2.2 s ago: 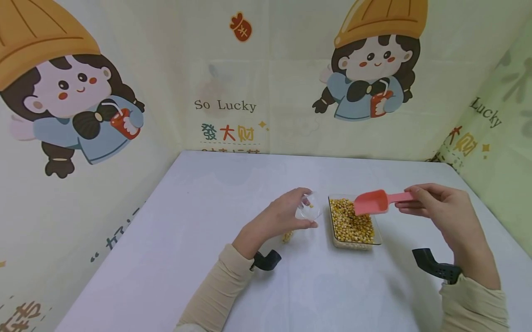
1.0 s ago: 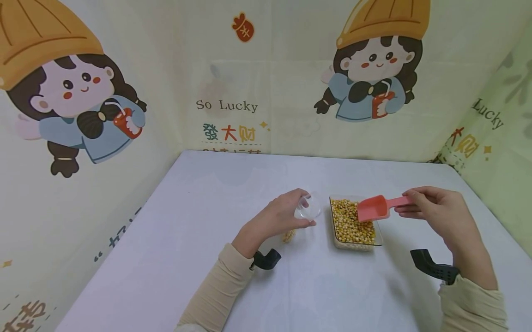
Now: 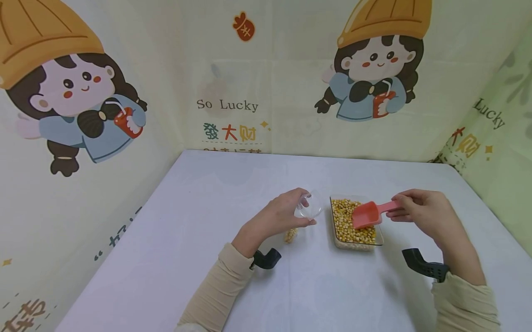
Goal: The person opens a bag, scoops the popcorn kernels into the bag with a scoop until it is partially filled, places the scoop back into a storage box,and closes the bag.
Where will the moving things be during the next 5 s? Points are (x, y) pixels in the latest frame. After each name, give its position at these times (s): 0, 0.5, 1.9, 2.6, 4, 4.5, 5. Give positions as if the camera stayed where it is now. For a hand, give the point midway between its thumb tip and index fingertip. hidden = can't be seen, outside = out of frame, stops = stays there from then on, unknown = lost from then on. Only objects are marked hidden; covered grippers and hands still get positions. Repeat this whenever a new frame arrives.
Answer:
pink plastic scoop: (372, 213) (368, 214) (366, 215) (370, 213) (368, 203) (354, 205) (351, 207)
small clear plastic bag: (303, 215) (303, 215) (302, 215) (302, 215) (314, 221) stops
left hand: (313, 211) (313, 212) (312, 211) (313, 211) (322, 220) stops
right hand: (396, 198) (389, 200) (393, 202) (396, 204) (397, 193) (383, 194) (382, 192)

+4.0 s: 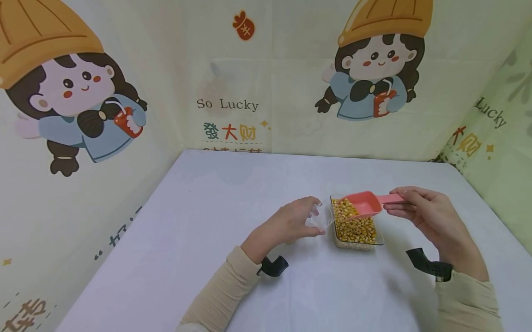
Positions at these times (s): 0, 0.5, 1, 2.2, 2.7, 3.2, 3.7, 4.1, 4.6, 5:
pink plastic scoop: (368, 203) (355, 206) (352, 207) (349, 209) (346, 211) (359, 200) (374, 198) (382, 200) (385, 204) (386, 208)
small clear plastic bag: (314, 221) (315, 222) (315, 223) (315, 223) (314, 223) (307, 220) (299, 210) (290, 208) (297, 214) (299, 214)
left hand: (323, 220) (326, 221) (326, 222) (326, 223) (326, 222) (320, 214) (308, 202) (301, 202) (308, 208) (310, 211)
right hand: (398, 193) (384, 194) (383, 192) (380, 194) (376, 198) (395, 188) (413, 187) (418, 189) stops

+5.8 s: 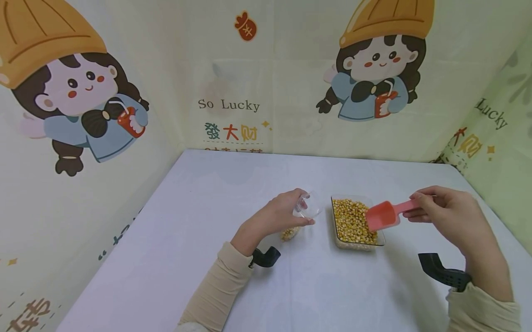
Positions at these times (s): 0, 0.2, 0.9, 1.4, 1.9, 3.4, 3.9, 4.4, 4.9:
pink plastic scoop: (387, 214) (387, 216) (380, 219) (376, 221) (372, 221) stops
right hand: (414, 197) (411, 199) (399, 203) (394, 204) (389, 205) (391, 200) (387, 202) (390, 203) (395, 205)

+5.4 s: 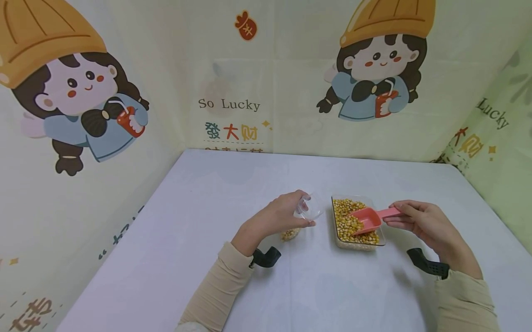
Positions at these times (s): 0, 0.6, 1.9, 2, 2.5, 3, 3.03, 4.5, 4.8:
pink plastic scoop: (371, 219) (372, 219) (374, 212) (373, 212) (372, 209) (361, 207) (360, 207) (345, 207) (345, 207)
small clear plastic bag: (302, 216) (302, 216) (305, 219) (306, 219) (309, 220) stops
left hand: (313, 213) (314, 214) (317, 218) (317, 218) (319, 220) stops
right hand: (395, 207) (398, 207) (404, 201) (403, 200) (402, 198) (390, 194) (390, 194) (376, 192) (375, 192)

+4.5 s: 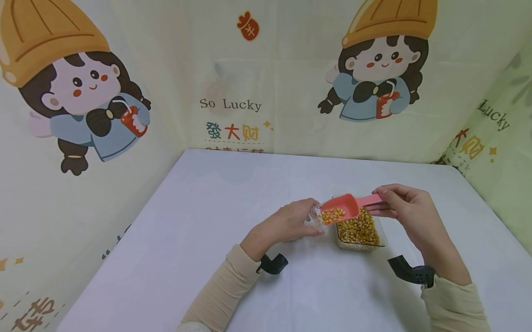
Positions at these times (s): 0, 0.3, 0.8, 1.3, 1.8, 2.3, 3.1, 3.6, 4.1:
pink plastic scoop: (347, 207) (346, 208) (344, 208) (344, 209) (351, 205) (365, 201) (372, 205) stops
left hand: (322, 222) (322, 223) (321, 223) (321, 223) (320, 222) (319, 217) (312, 209) stops
right hand: (378, 193) (376, 193) (375, 193) (374, 193) (383, 191) (400, 189) (402, 192) stops

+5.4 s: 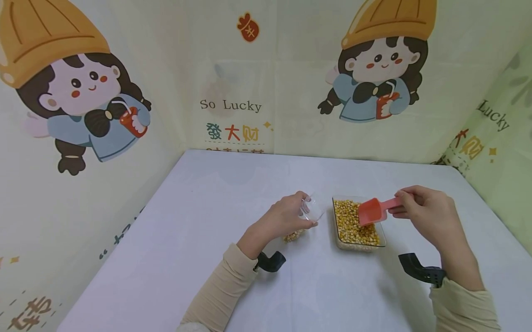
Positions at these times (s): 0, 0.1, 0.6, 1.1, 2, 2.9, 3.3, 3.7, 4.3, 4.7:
pink plastic scoop: (377, 210) (376, 210) (374, 211) (374, 212) (368, 212) (367, 213) (367, 213) (365, 214) stops
right hand: (398, 195) (398, 195) (395, 195) (395, 195) (391, 196) (391, 197) (391, 197) (387, 198) stops

